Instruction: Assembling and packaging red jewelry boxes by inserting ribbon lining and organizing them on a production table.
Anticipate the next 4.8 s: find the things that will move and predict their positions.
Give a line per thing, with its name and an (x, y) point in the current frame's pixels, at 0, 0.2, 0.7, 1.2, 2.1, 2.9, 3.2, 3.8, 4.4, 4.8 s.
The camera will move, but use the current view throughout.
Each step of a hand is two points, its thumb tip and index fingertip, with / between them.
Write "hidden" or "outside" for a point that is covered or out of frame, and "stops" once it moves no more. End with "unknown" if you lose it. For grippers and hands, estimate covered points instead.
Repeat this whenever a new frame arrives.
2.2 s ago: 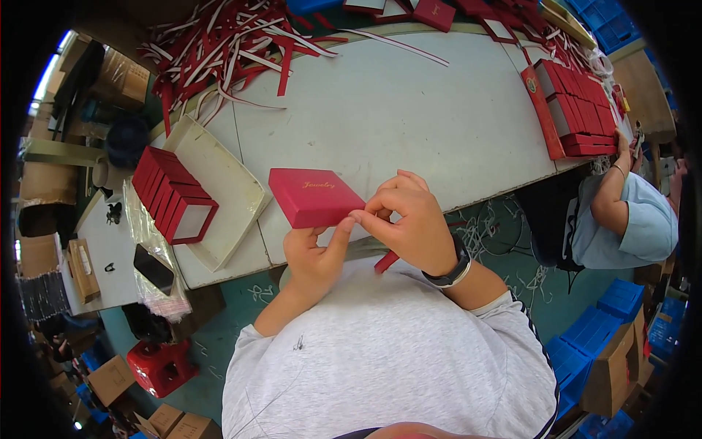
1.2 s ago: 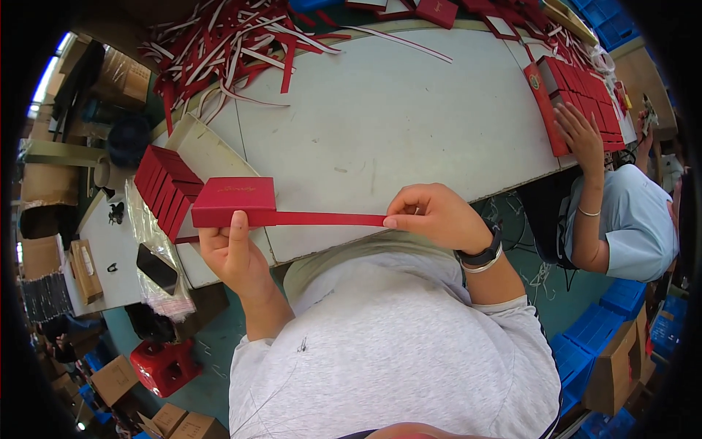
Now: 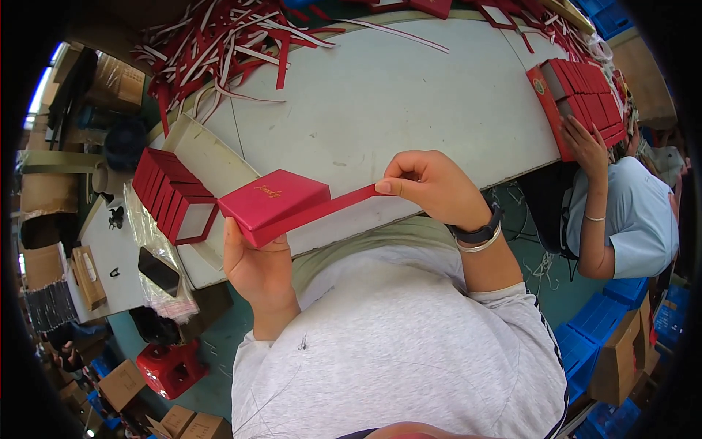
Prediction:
red jewelry box lid with gold lettering: (273, 204) (277, 203) (291, 205) (308, 200) (306, 189) (278, 177) (290, 179) (308, 178) (310, 178) (316, 180)
red ribbon strip: (332, 205) (335, 199) (355, 188) (355, 204) hidden (324, 197) (329, 185) (353, 174) (359, 177) (368, 175)
left hand: (225, 225)/(231, 204) (225, 223)/(236, 202) (232, 222)/(246, 206) (255, 202)/(277, 186) (329, 235)/(228, 184) (270, 197)/(239, 173) (274, 208)/(244, 179) (280, 208)/(261, 172) (276, 209)/(267, 170) (274, 210)/(273, 169)
right hand: (376, 187)/(390, 193) (378, 181)/(389, 186) (374, 176)/(383, 179) (360, 204)/(365, 199) (347, 212)/(357, 195) (383, 205)/(394, 202) (386, 167)/(393, 169) (384, 162)/(390, 161) (396, 168)/(403, 166) (389, 169)/(396, 168)

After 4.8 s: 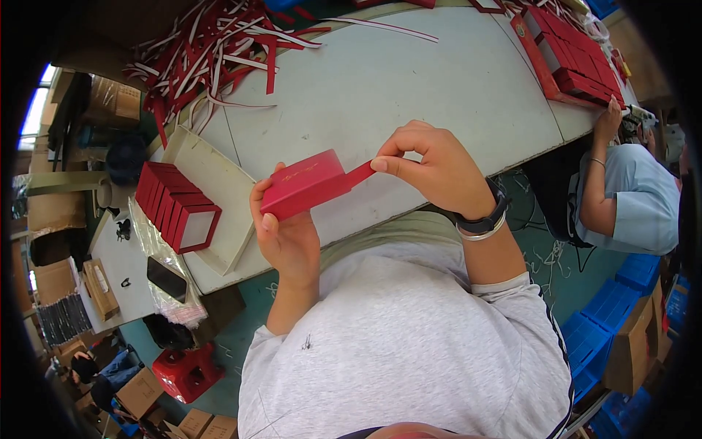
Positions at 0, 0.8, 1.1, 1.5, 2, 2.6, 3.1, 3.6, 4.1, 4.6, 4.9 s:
red jewelry box lid with gold lettering: (305, 184) (301, 182) (278, 203) (237, 212) (253, 200) (254, 200) (258, 207) (271, 215) (282, 202) (280, 192) (283, 193)
red ribbon strip: (355, 176) (329, 194) (320, 200) (307, 210) (303, 210) (297, 202) (308, 207) (311, 225) (307, 216) (308, 210) (308, 206)
left hand: (264, 217)/(264, 176) (334, 215)/(266, 170) (319, 232)/(224, 198) (253, 244)/(192, 213) (237, 232)/(214, 185) (228, 232)/(221, 182) (223, 248)/(223, 184) (230, 268)/(226, 191) (225, 228)/(257, 172) stops
right hand: (376, 168)/(384, 166) (338, 208)/(342, 201) (332, 229)/(331, 211) (335, 225)/(331, 200) (348, 197)/(357, 193) (335, 187)/(342, 185) (325, 194)/(332, 190) (314, 225)/(326, 218) (317, 221)/(320, 202) (327, 198)/(333, 190) (322, 189)/(326, 183)

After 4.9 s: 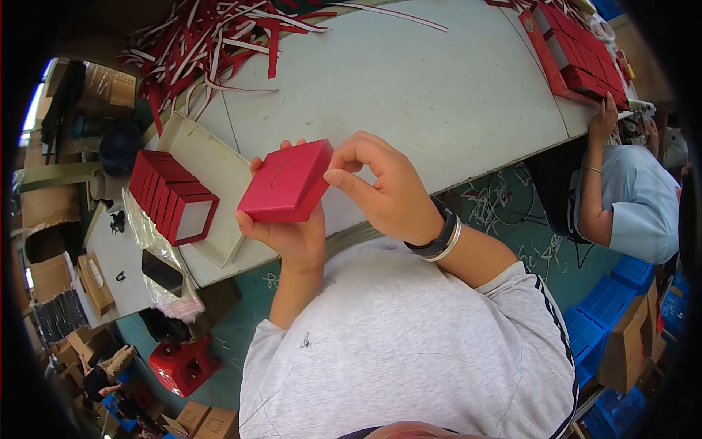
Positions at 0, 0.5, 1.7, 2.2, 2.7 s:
red jewelry box lid with gold lettering: (286, 181) (269, 197) (209, 215) (213, 212) (208, 222)
left hand: (228, 214)/(256, 158) (213, 221)/(248, 161) (210, 274)/(201, 263) (214, 240)/(192, 234) (217, 240)/(197, 234)
right hand: (331, 177)/(334, 171) (339, 174)/(355, 117) (232, 202)/(210, 194) (228, 205)/(215, 177) (220, 213)/(210, 189)

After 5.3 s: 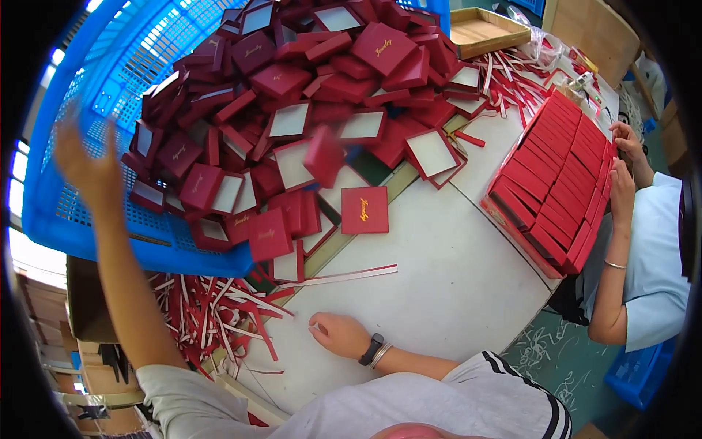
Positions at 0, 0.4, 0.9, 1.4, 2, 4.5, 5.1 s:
red box lid with white interior: hidden hidden hidden hidden (350, 283) (335, 416) (349, 401)
heap of red box lids: (296, 126) (284, 140) (272, 162) (284, 156) (275, 189) (283, 324) (283, 324)
left hand: (97, 123)/(80, 99) (229, 164)/(206, 152) (195, 147)/(182, 158) (233, 168)/(217, 159) (218, 199)/(195, 184) outside/(295, 423) (364, 415)/(343, 406)
right hand: (311, 332)/(311, 328) (304, 336)/(306, 331) (306, 335)/(308, 332) (303, 332)/(305, 329) (303, 330)/(308, 326) (329, 406)/(320, 393) (265, 380)/(264, 368)

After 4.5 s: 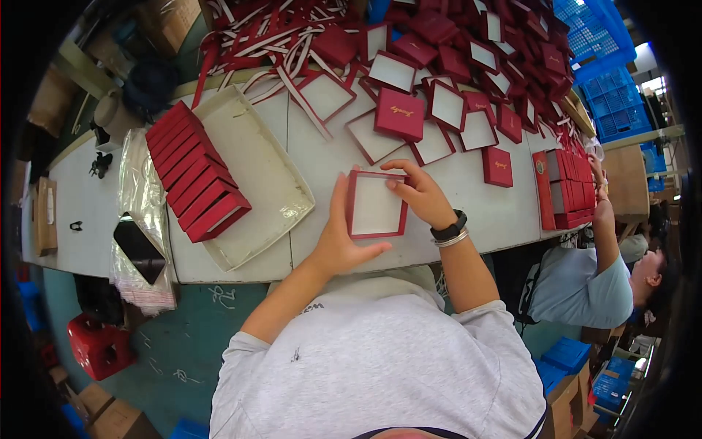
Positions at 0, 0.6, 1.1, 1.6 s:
red box lid with white interior: (376, 204) (387, 203) (373, 195) (386, 193)
red ribbon strip with white backing: (304, 104) (301, 98) (402, 125) (429, 179)
left hand: (387, 243)/(344, 173) (388, 231)/(382, 203) (375, 223)/(365, 191) (376, 239)/(374, 227)
right hand: (388, 184)/(382, 167) (320, 119)/(326, 110) (389, 141)/(382, 141) (398, 206)/(391, 195)

